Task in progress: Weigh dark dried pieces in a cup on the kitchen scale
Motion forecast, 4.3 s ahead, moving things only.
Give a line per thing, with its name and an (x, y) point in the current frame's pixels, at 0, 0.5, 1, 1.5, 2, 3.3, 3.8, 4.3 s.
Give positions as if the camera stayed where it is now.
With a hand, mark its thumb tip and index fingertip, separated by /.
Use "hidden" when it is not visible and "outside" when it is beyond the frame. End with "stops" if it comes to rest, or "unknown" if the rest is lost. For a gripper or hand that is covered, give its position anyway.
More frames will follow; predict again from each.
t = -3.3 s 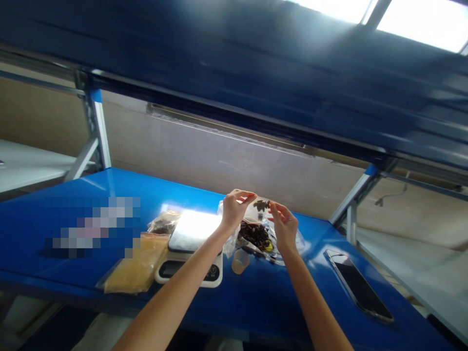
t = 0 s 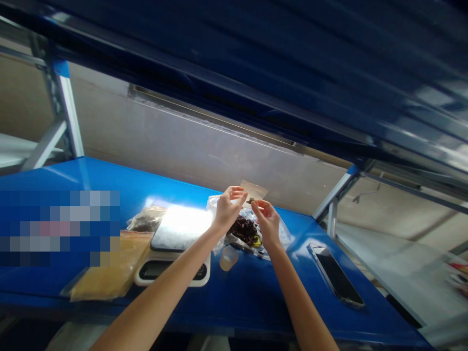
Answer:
small clear zip bag: (253, 193) (260, 197) (258, 192) (250, 195) (254, 205) (245, 211) (246, 213) (246, 216)
left hand: (248, 193)/(245, 191) (252, 196)/(253, 198) (248, 195)/(249, 197) (246, 201)/(252, 203) (248, 204)/(252, 204) (247, 195)/(245, 199) stops
right hand: (254, 203)/(254, 203) (259, 201)/(257, 204) (263, 200)/(261, 203) (261, 200)/(263, 201) (263, 199)/(262, 200) (255, 199)/(250, 202) stops

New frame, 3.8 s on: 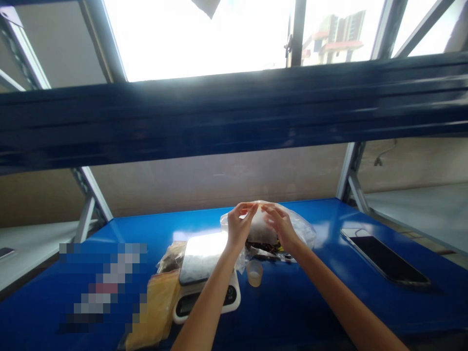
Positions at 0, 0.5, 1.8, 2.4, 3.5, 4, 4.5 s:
small clear zip bag: (260, 220) (261, 223) (261, 222) (261, 220) (259, 221) (260, 220) (196, 235)
left hand: (257, 204)/(257, 207) (258, 205)/(258, 209) (253, 200)/(260, 207) (256, 200)/(260, 207) (260, 205)/(260, 208) (261, 203)/(260, 207) (187, 235)/(186, 236)
right hand: (263, 207)/(259, 209) (263, 207)/(260, 210) (267, 205)/(268, 207) (267, 205)/(266, 205) (263, 206)/(260, 210) (263, 205)/(260, 208) (264, 204)/(262, 203)

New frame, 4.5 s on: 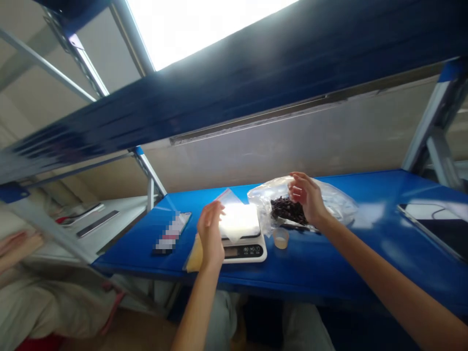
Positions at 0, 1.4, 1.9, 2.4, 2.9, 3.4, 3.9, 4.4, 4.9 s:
small clear zip bag: (226, 202) (207, 247) (206, 248) (208, 250) (203, 251) (203, 251) (203, 251) hidden hidden
small clear zip bag with dark pieces: hidden (211, 222) (211, 222) (211, 222) (211, 222) (207, 222) (197, 206) (271, 184) (303, 177)
left hand: (219, 203)/(219, 205) (205, 236)/(208, 235) (205, 238)/(208, 235) (209, 241)/(211, 233) (203, 227)/(204, 220) (213, 224)/(215, 219) (192, 206)/(196, 207) (255, 183)/(262, 183) (299, 178)/(302, 165)
right hand: (293, 176)/(291, 177) (291, 180)/(292, 175) (288, 182)/(289, 178) (285, 186)/(285, 182) (285, 187)/(285, 183) (286, 185)/(285, 182) (283, 186)/(283, 182) (277, 186)/(270, 188) (300, 176)/(295, 180)

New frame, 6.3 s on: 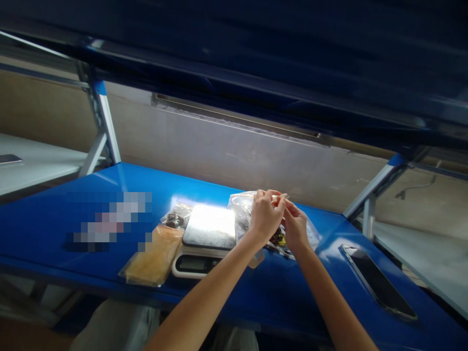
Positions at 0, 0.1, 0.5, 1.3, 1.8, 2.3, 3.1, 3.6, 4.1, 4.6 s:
small clear zip bag with dark pieces: (283, 200) (283, 200) (280, 199) (271, 202) (277, 201) (275, 200) (272, 196) (272, 195) (272, 201) (272, 201)
left hand: (283, 198)/(281, 196) (283, 196)/(281, 197) (281, 194)/(282, 199) (275, 192)/(277, 201) (278, 199)/(279, 199) (276, 200)/(276, 203) (276, 194)/(275, 199) (272, 196)/(274, 201) (271, 201)/(271, 206) (270, 199)/(271, 205)

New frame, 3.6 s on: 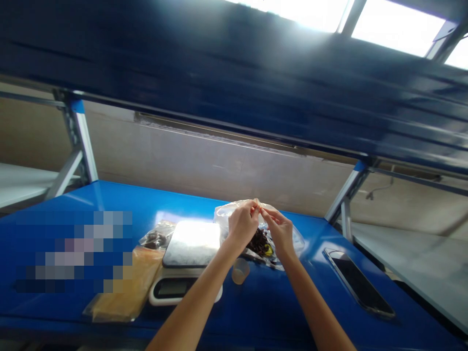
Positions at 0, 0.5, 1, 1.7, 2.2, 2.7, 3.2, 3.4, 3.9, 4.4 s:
left hand: (257, 206)/(260, 212) (257, 211)/(257, 216) (255, 210)/(257, 215) (258, 205)/(259, 213) (257, 207)/(257, 217) (252, 203)/(252, 210) (256, 203)/(257, 211) (245, 202)/(249, 199) (255, 201)/(255, 202) (254, 200)/(254, 203)
right hand: (262, 210)/(258, 209) (259, 212)/(257, 212) (259, 212)/(257, 213) (258, 212)/(255, 210) (266, 210)/(266, 210) (271, 206)/(264, 205) (265, 207)/(267, 204) (270, 206)/(279, 204) (263, 208)/(265, 201) (270, 205)/(269, 205)

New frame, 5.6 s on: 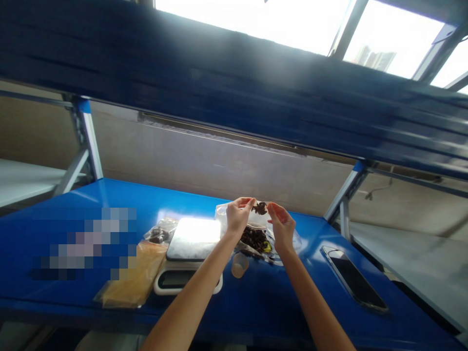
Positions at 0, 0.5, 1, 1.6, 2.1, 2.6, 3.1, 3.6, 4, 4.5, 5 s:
small clear zip bag with dark pieces: (260, 209) (261, 209) (255, 208) (264, 206) (257, 206) (264, 207) (259, 209) (261, 209) (260, 209) (245, 202) (237, 196)
left hand: (255, 198)/(255, 201) (256, 202)/(257, 203) (250, 197)/(250, 198) (258, 199)/(256, 201) (253, 199)/(254, 200) (256, 201)/(257, 202) (258, 198)/(256, 201) (260, 199)/(259, 201) (253, 194)/(251, 198) (243, 193)/(239, 196) (231, 192)/(229, 189)
right hand: (269, 205)/(268, 204) (269, 205)/(268, 206) (265, 205)/(262, 207) (271, 203)/(271, 204) (265, 206)/(263, 208) (273, 203)/(272, 205) (269, 204)/(266, 204) (269, 204)/(266, 205) (268, 204)/(266, 204) (271, 202)/(264, 204) (256, 208)/(253, 206)

